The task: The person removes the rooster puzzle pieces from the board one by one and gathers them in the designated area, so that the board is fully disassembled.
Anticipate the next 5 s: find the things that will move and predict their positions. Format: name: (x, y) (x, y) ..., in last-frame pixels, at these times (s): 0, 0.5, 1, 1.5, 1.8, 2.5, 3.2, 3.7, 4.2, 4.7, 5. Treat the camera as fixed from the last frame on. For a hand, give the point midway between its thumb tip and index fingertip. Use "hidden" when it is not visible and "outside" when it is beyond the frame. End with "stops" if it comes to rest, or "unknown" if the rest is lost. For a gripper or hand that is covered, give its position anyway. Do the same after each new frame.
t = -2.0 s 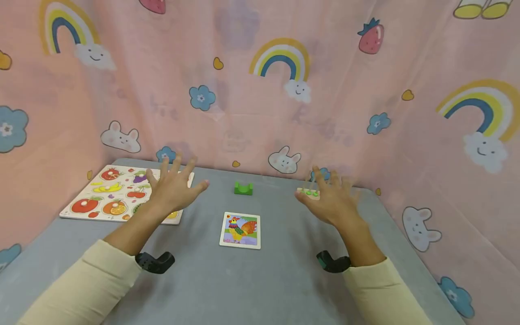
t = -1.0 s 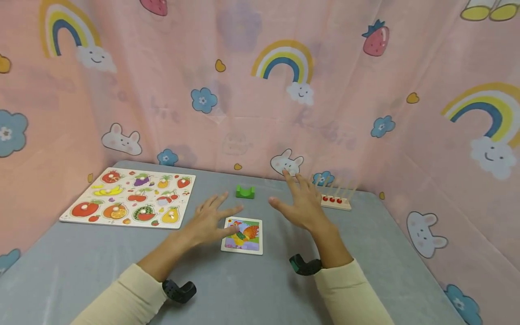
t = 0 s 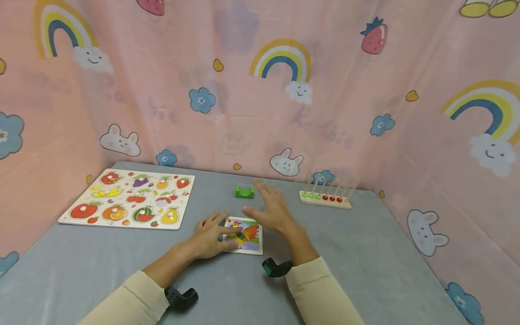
right hand: (255, 193) (248, 203) (241, 215) (239, 223) (239, 223) (243, 221) (241, 219) (240, 219) (239, 218) (241, 214) (249, 210)

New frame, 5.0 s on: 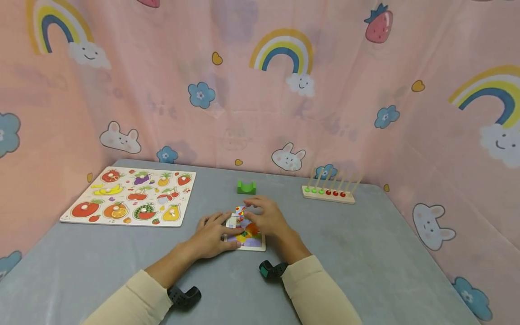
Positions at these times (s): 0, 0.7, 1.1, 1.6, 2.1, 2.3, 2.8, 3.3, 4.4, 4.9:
rooster head puzzle piece: (241, 212) (268, 200) (287, 197) (299, 202) (296, 212) stops
right hand: (251, 207) (279, 196) (298, 194) (311, 199) (307, 208) (305, 211) (309, 199) (303, 187) (262, 197) (254, 210)

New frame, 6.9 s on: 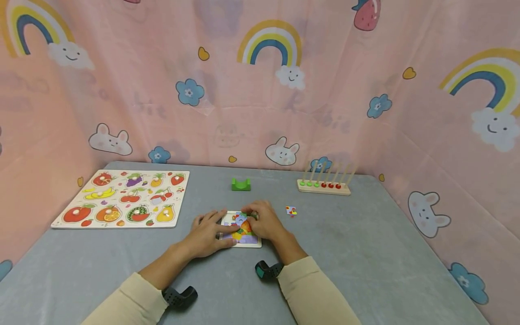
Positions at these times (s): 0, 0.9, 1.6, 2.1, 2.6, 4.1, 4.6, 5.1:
light blue puzzle piece: (241, 219) (240, 220) (241, 218) (241, 213) (247, 210) (285, 201) (300, 199) (310, 202)
right hand: (252, 214) (249, 215) (249, 215) (248, 212) (255, 208) (292, 200) (309, 196) (317, 200)

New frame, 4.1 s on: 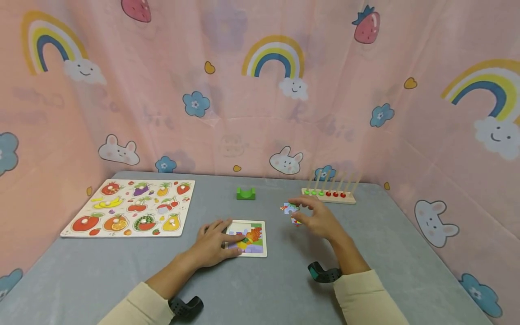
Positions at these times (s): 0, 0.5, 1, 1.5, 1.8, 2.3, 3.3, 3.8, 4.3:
light blue puzzle piece: (289, 209) (305, 206) (315, 209) (314, 216) (313, 218) stops
right hand: (297, 207) (314, 204) (321, 207) (322, 213) (321, 216) (323, 217) (323, 201) (311, 196) (290, 197)

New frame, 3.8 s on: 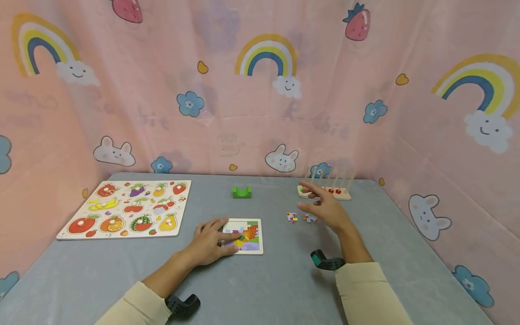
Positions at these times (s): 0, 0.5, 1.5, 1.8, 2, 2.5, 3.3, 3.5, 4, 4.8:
right hand: (306, 192) (285, 194) (263, 207) (260, 212) (259, 214) (257, 221) (258, 227) stops

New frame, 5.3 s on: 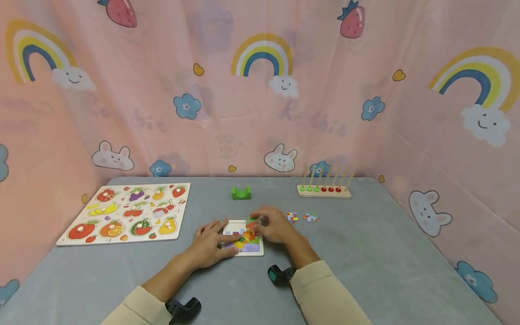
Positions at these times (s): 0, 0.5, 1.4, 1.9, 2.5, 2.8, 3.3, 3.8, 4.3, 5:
green and orange puzzle piece: (253, 224) (258, 217) (285, 204) (302, 203) (321, 204) (328, 206) (333, 214) (332, 216) (332, 216) hidden
right hand: (259, 221) (266, 215) (293, 201) (309, 201) (328, 201) (334, 204) (340, 209) (340, 211) (342, 203) (321, 198)

